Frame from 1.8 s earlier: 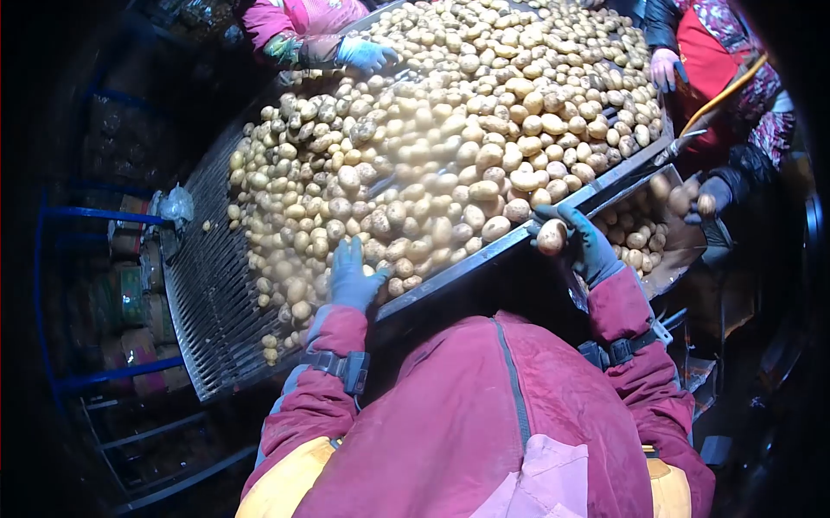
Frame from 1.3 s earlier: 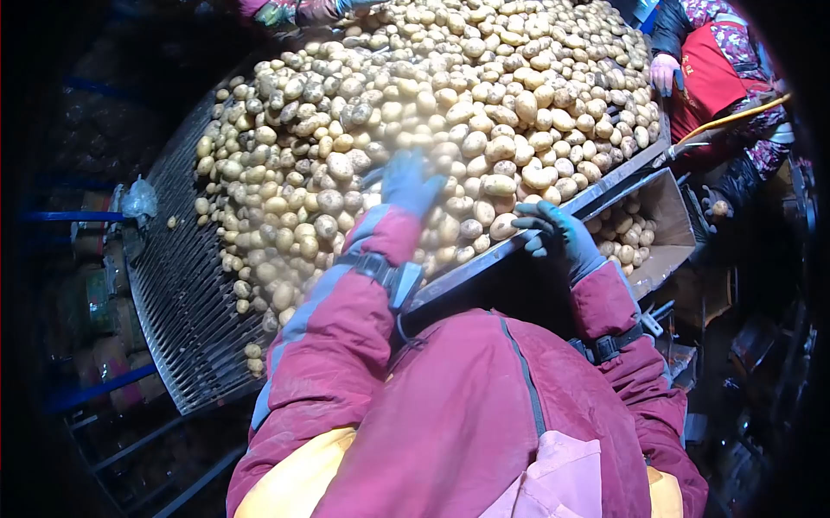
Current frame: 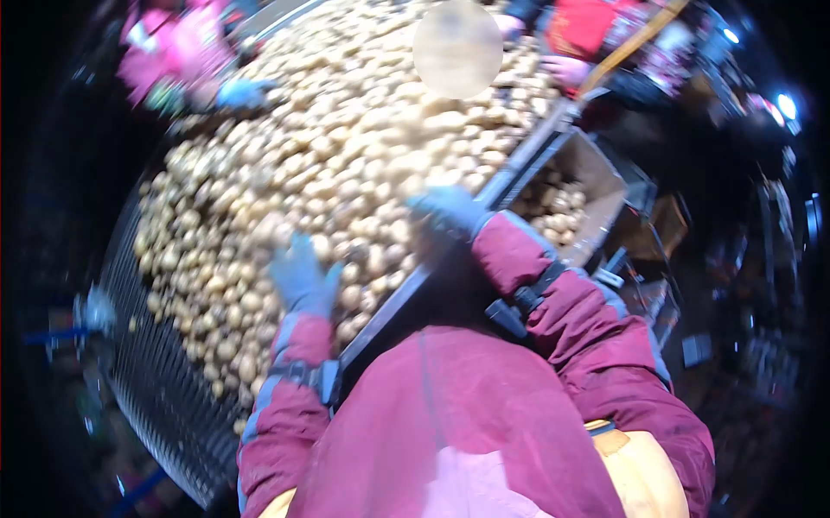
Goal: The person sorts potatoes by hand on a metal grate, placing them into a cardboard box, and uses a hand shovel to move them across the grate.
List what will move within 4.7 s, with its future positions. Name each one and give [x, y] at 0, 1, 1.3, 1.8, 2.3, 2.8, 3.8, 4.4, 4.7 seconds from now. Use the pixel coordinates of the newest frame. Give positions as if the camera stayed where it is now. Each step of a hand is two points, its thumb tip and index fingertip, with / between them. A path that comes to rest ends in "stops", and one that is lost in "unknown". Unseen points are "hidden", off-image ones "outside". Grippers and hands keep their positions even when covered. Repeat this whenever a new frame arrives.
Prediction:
speckled brown potato: hidden hidden hidden [268, 235] [356, 260] [398, 269] [381, 286] [359, 293] [389, 290]
pale yellow potato: hidden hidden hidden hidden hidden hidden [267, 230] [286, 277] [351, 276]
left hand: [336, 268]/[302, 235] [330, 266]/[304, 233] [352, 253]/[326, 233] [273, 252]/[258, 231] [328, 250]/[322, 234] [276, 205]/[263, 186] [276, 229]/[277, 206] [275, 256]/[294, 247] [332, 251]/[350, 241]
right hand: [411, 207]/[408, 204] [629, 219]/[611, 216] [520, 195]/[501, 196] [375, 238]/[366, 248] [347, 234]/[334, 250] [379, 246]/[373, 264] [359, 266]/[352, 280] [330, 271]/[328, 282] [358, 257]/[357, 279]

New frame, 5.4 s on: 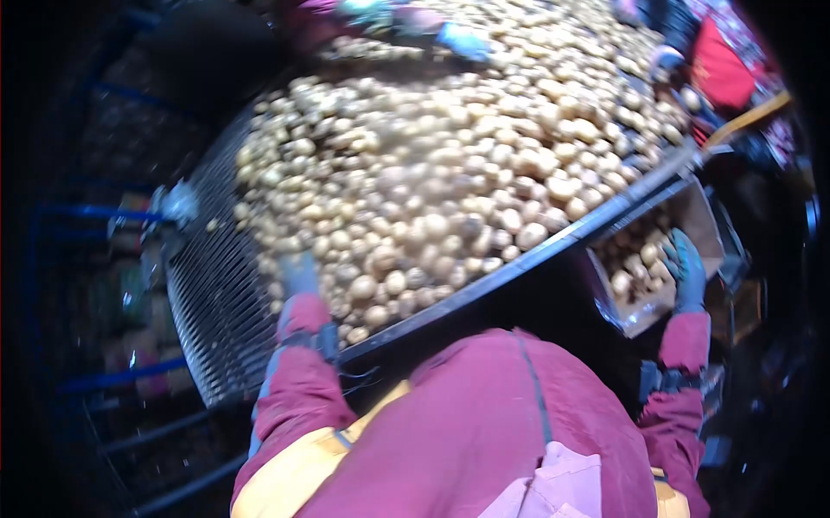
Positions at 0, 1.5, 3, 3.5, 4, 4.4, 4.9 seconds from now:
oval tan potato: hidden hidden [411, 249] [411, 248] [420, 267] [414, 256] [424, 238]
left hand: [309, 257]/[292, 253] [362, 290]/[339, 256] [416, 257]/[406, 241] [410, 252]/[404, 238] [405, 246]/[414, 245] [399, 250]/[401, 235] [328, 303]/[312, 287]
right hand: [676, 243]/[670, 233] [415, 265]/[410, 267] [459, 236]/[450, 242] [450, 247]/[439, 246] [418, 277]/[412, 251] [410, 260]/[409, 248] [423, 216]/[416, 230]

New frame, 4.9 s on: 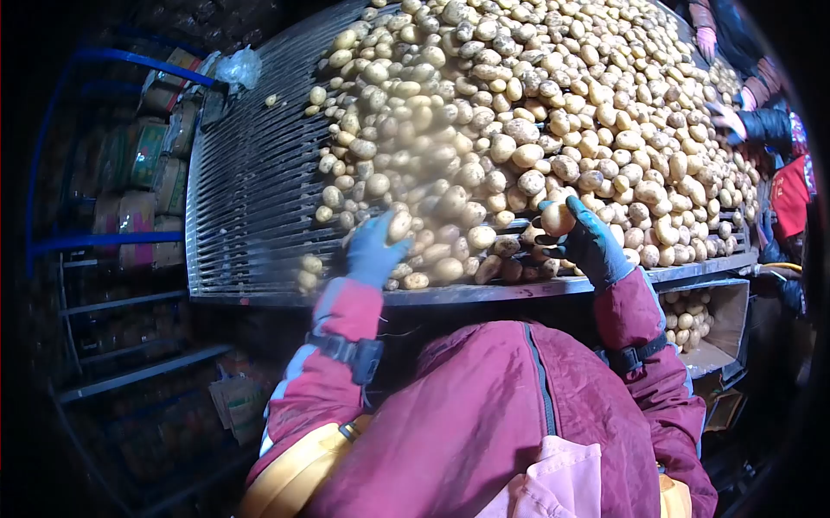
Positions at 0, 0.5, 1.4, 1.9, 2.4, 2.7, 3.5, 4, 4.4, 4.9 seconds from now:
oval tan potato: [558, 218] [552, 254] [571, 279] [561, 242] [572, 250] [554, 260] [598, 286] [596, 279] [609, 287] [634, 309]
yellow potato: hidden hidden hidden hidden hidden hidden hidden hidden [499, 219] [651, 281]
left hand: [405, 236]/[391, 210] [371, 213]/[370, 201] [417, 248]/[411, 237] [393, 242]/[377, 228] [398, 234]/[382, 218] [528, 254]/[523, 220] [482, 234]/[497, 210] [481, 235]/[490, 208] [491, 219]/[491, 201] [638, 292]/[643, 261]
right hand: [572, 197]/[549, 205] [543, 235]/[530, 234] [547, 277]/[537, 249] [565, 203]/[536, 215] [567, 204]/[536, 212] [552, 236]/[528, 242] [584, 277]/[570, 252] [606, 237]/[574, 247] [616, 250]/[583, 251] [635, 274]/[619, 274]

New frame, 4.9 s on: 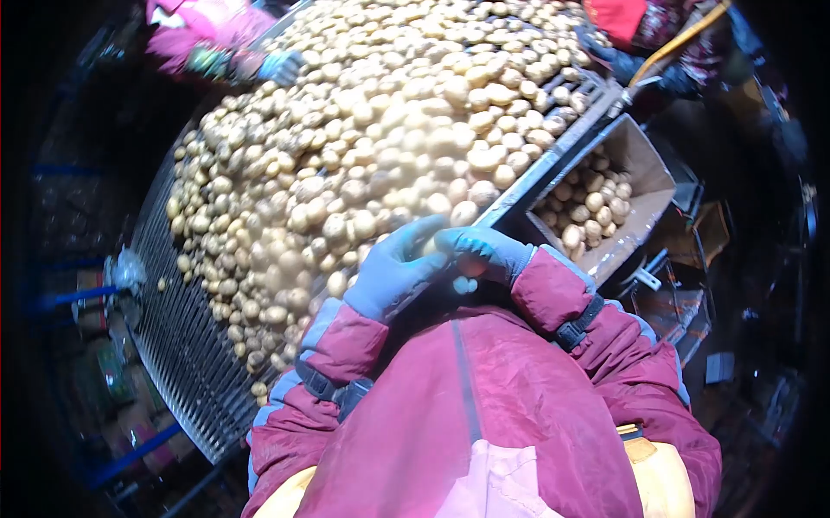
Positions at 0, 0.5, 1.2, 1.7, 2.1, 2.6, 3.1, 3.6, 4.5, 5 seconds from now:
oval tan potato: [472, 264] [603, 249] [687, 267] [652, 238] hidden hidden hidden hidden hidden hidden
yellow potato: [429, 246] [610, 215] [733, 240] hidden hidden hidden hidden hidden hidden hidden
left hand: [442, 257]/[439, 222] [463, 244]/[457, 208] [464, 244]/[459, 208] [464, 244]/[458, 208] [468, 241]/[459, 206] [392, 222]/[347, 187] [397, 133]/[374, 100] [251, 123]/[219, 141] [274, 149]/[253, 149] [277, 104]/[268, 99]
right hand: [443, 237]/[433, 248] [603, 213]/[579, 215] [706, 244]/[685, 238] [660, 221]/[643, 204] [547, 145]/[528, 139] [524, 128]/[529, 112] [522, 129]/[523, 115] [519, 127]/[519, 114] unknown

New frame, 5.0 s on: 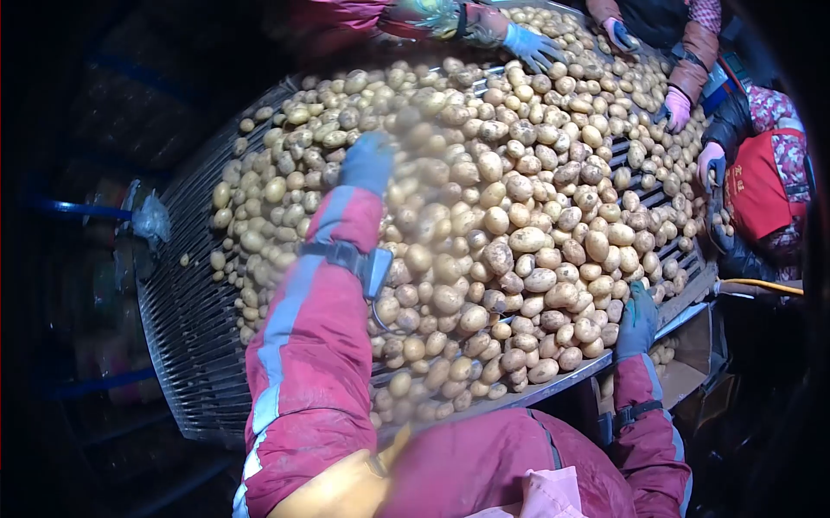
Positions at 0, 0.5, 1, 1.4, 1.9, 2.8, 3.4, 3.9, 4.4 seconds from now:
round brownish potato: hidden hidden [313, 197] hidden hidden [394, 262] [541, 388] [599, 406] [628, 443]
pale tan potato: hidden hidden hidden hidden hidden [425, 240] [571, 378] [599, 421] [616, 432]
left hand: [395, 147]/[383, 132] [394, 135]/[382, 122] [302, 172]/[325, 171] [334, 165]/[330, 150] [353, 162]/[352, 155] [405, 240]/[425, 224] [569, 371]/[571, 350] [609, 380]/[616, 380] [637, 440]/[640, 420]
right hand: [631, 304]/[636, 286] [631, 303]/[636, 285] [632, 302]/[636, 286] [632, 303]/[635, 286] [633, 303]/[636, 287] [631, 301]/[635, 286] [561, 401]/[585, 352] [607, 431]/[599, 399] [635, 446]/[626, 431]

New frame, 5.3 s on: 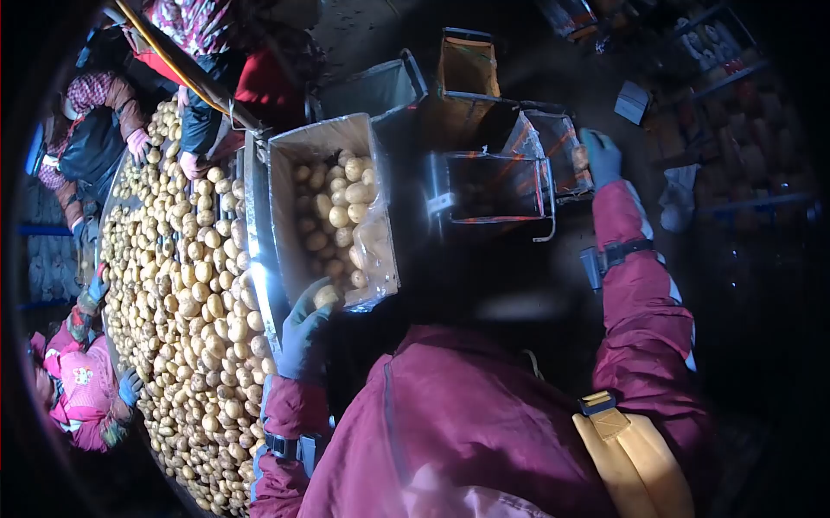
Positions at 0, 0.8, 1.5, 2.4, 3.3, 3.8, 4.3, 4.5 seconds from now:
pale tan potato: [327, 298] [284, 350] hidden hidden hidden hidden hidden hidden
left hand: [327, 304]/[328, 281] [283, 351]/[299, 339] [312, 357]/[301, 371] [315, 349]/[313, 346] outside [316, 495]/[296, 502] [312, 494]/[297, 494] outside/[281, 517]
right hand: [578, 132]/[579, 133] [302, 361]/[278, 341] [328, 375]/[320, 365] [332, 236]/[325, 244] [301, 477]/[299, 478] [291, 502]/[289, 496] [265, 489]/[257, 475] [248, 488]/[250, 481]

